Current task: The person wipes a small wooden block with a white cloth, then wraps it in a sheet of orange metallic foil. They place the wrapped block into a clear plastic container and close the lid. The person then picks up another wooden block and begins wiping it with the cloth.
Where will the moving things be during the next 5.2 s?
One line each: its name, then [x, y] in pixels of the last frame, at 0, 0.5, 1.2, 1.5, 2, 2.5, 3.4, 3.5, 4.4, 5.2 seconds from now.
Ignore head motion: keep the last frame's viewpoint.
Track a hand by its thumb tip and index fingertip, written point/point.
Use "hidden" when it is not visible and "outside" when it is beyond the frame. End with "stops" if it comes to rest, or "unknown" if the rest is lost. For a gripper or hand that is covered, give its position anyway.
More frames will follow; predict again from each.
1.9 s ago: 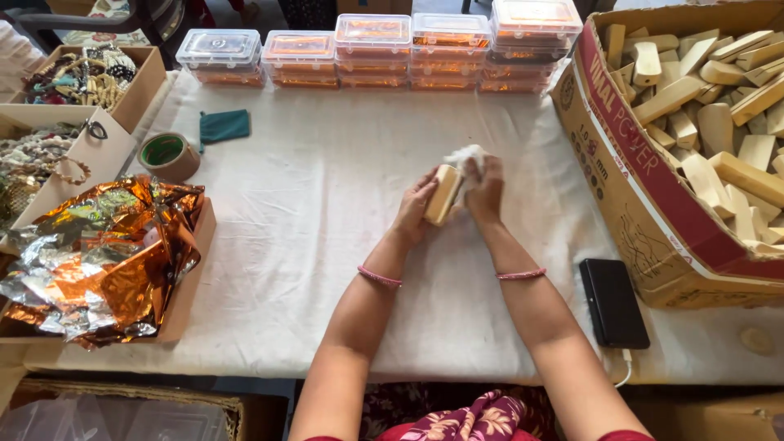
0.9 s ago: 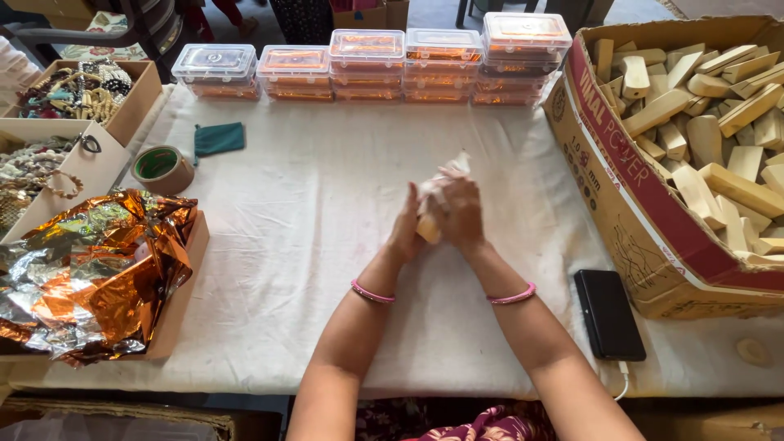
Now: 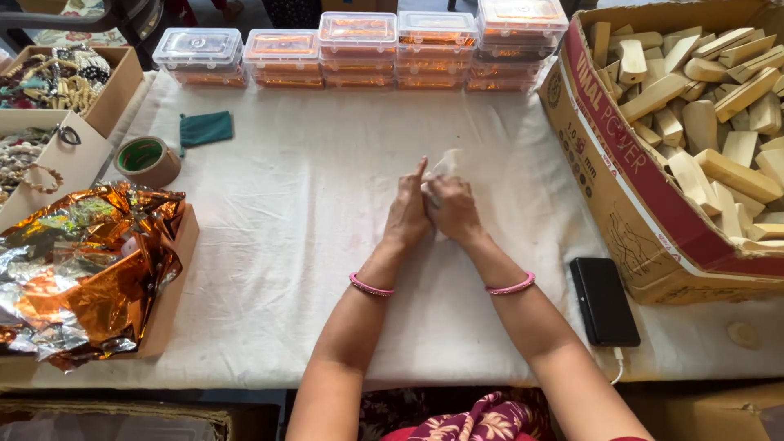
small wooden block: [397, 173] [386, 175] [415, 217] [406, 186] [418, 183] [421, 191] [416, 195] [423, 191] [415, 197] [425, 188]
small wooden block: [407, 192] [397, 174] [420, 221] [412, 190] [425, 186] [424, 196] [417, 201] [425, 198] [418, 203] [426, 196]
white cloth: [441, 172] [403, 199] [425, 173] [426, 172] [467, 166] [445, 177] [432, 183] [443, 167] [434, 179] [449, 163]
left hand: [428, 205]/[421, 158] [372, 174]/[385, 170] [412, 186]/[427, 179] [396, 174]/[404, 159] [435, 192]/[415, 160] [428, 210]/[400, 157] [428, 210]/[390, 154] [427, 210]/[392, 153] [428, 211]/[393, 158] [422, 208]/[394, 154]
right hand: [431, 184]/[435, 172] [395, 227]/[391, 198] [411, 188]/[419, 161] [428, 185]/[430, 161] [474, 161]/[486, 145] [447, 173]/[448, 159] [436, 183]/[442, 170] [445, 173]/[449, 160] [437, 181]/[442, 172] [460, 168]/[460, 151]

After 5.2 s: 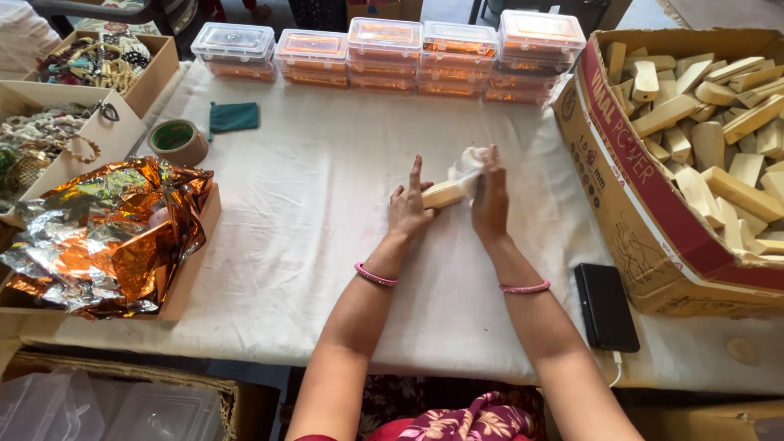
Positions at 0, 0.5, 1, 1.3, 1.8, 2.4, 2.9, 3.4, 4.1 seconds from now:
small wooden block: [442, 191] [443, 196] [444, 192] [436, 169] [429, 173] [420, 178] stops
small wooden block: [445, 198] [450, 202] [457, 204] [474, 200] [467, 204] [458, 210] [473, 189] [450, 196] [414, 190]
white cloth: [468, 168] [473, 181] [472, 177] [421, 184] [430, 180] [481, 180] [460, 175] [478, 192] [454, 210]
left hand: [437, 211]/[415, 156] [452, 220]/[435, 178] [460, 219]/[437, 179] [396, 173]/[437, 171] [404, 175]/[452, 172] [467, 224]/[456, 194] [454, 209]/[442, 179] [453, 204]/[443, 193] [415, 192]/[413, 183]
right hand: [479, 174]/[480, 157] [482, 181]/[481, 169] [477, 179]/[476, 172] [428, 207]/[427, 184] [437, 203]/[434, 181] [483, 175]/[485, 172] [449, 198]/[447, 176] [481, 188]/[501, 168] [419, 222]/[426, 189]

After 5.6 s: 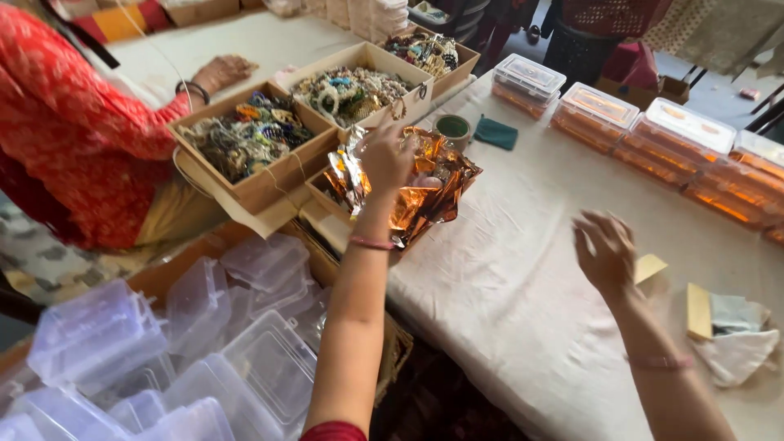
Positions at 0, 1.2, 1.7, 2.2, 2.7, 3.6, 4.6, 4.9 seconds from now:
orange and silver foil sheet: hidden [387, 153] [396, 158] [401, 158] [430, 136] [436, 148] [609, 273] [596, 274]
left hand: [411, 135]/[405, 125] [363, 136]/[369, 133] [378, 141]/[400, 157] [379, 145]/[398, 163] [375, 156]/[373, 164] [393, 154]/[398, 148] [390, 182]/[390, 188] [399, 185]/[380, 168]
right hand: [577, 229]/[577, 221] [392, 169]/[375, 136] [411, 169]/[408, 162] [421, 171]/[419, 164] [469, 147]/[472, 141] [471, 168]/[477, 164] [662, 292]/[663, 289] [634, 300]/[639, 291]

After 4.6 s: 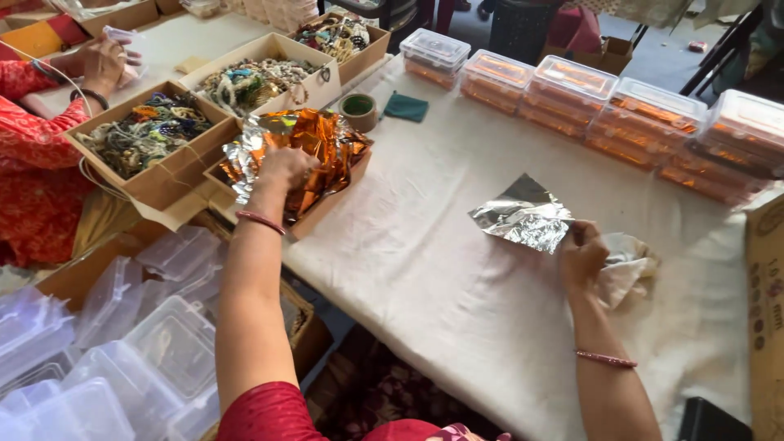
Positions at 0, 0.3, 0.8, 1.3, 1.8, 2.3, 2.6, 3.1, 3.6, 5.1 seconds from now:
orange and silver foil sheet: [524, 216] [510, 219] [507, 219] [510, 221] [513, 220] [514, 219] [515, 218] [516, 220] [521, 231] [499, 184]
left hand: [310, 161]/[314, 168] [321, 163]/[300, 149] [331, 179]/[301, 152] [301, 171]/[309, 152] [295, 168]/[295, 166] [313, 178]/[306, 156] [308, 167]/[296, 152] [316, 172]/[298, 158] [283, 129]/[275, 122] [501, 195]/[493, 176]
right hand: [571, 225]/[572, 223] [546, 237]/[549, 227] [540, 240]/[541, 231] [539, 247]/[542, 237] [539, 251]/[541, 239] [542, 245]/[543, 237] [540, 245]/[541, 236] [542, 248]/[545, 237] [550, 240]/[553, 234] [545, 241]/[572, 225]

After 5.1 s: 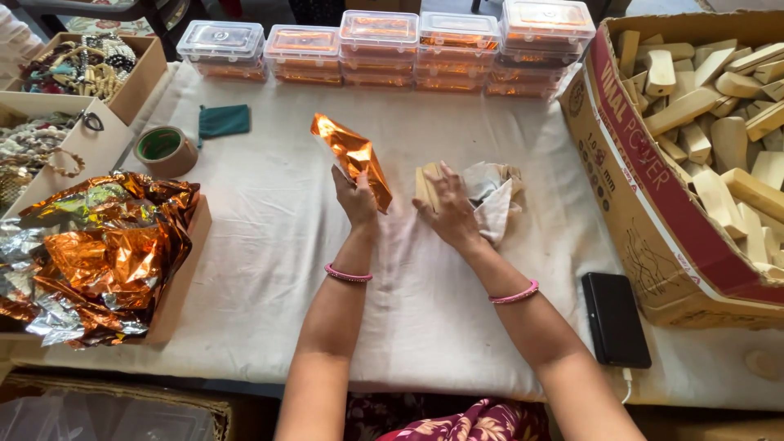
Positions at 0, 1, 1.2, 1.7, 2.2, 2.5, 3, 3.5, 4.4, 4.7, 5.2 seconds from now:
small wooden block: [425, 186] [419, 184] [413, 189] [410, 205] [418, 206] [418, 205] [414, 203] [427, 181] [427, 208] [424, 204] [418, 216]
small wooden block: [436, 179] [430, 179] [425, 186] [414, 200] [421, 199] [420, 197] [415, 196] [431, 175] [432, 199] [427, 196] [420, 209]
orange and silver foil sheet: [353, 159] [407, 229] [410, 217] [418, 180] [415, 174] [414, 168] [410, 171] [412, 177] [408, 186] [407, 181] [419, 184]
left hand: [360, 169]/[344, 153] [412, 210]/[409, 204] [412, 238]/[413, 198] [415, 220]/[390, 160] [416, 222]/[406, 191] [416, 220]/[406, 190] [400, 213]/[390, 196] [416, 237]/[396, 196] [410, 232]/[403, 199] [415, 227]/[405, 179] [417, 233]/[400, 176]
right hand: [416, 196]/[431, 169] [427, 200]/[435, 181] [427, 205]/[434, 182] [421, 217]/[419, 189] [449, 187]/[461, 186] [441, 191]/[456, 165] [431, 213]/[436, 193] [436, 197]/[456, 178] [430, 213]/[441, 190] [431, 220]/[431, 199] [426, 226]/[422, 201]

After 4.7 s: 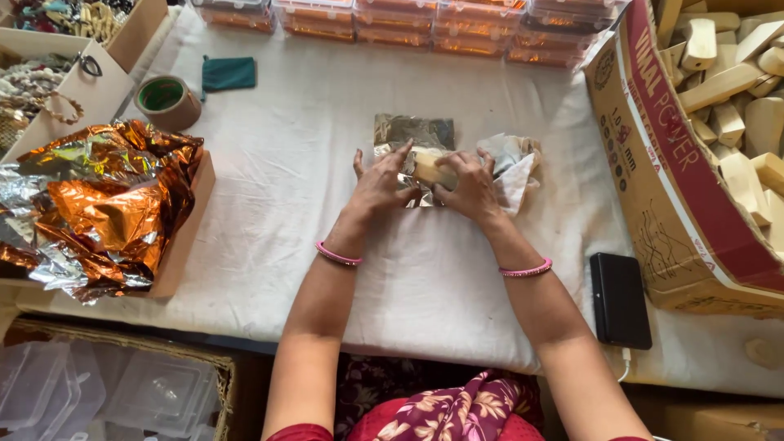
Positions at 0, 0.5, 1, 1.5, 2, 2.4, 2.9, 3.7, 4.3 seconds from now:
small wooden block: [434, 160] [426, 174] [428, 174] [420, 168] [429, 169] [429, 166] [435, 161] hidden hidden
orange and silver foil sheet: [413, 145] [426, 149] [422, 149] [420, 145] [425, 149] [424, 146] [423, 146] [425, 162] [421, 160]
left hand: [418, 193]/[412, 142] [420, 200]/[406, 139] [412, 195]/[415, 164] [412, 190]/[413, 164] [414, 192]/[415, 165] [420, 190]/[417, 165] [417, 180]/[415, 165] [414, 165]/[412, 157] [413, 163]/[413, 159]
right hand: [435, 188]/[437, 165] [431, 193]/[428, 167] [437, 199]/[434, 169] [417, 212]/[424, 175] [452, 188]/[457, 181] [452, 183]/[455, 172] [454, 179]/[458, 173] [458, 159]/[462, 153] [424, 188]/[429, 162]

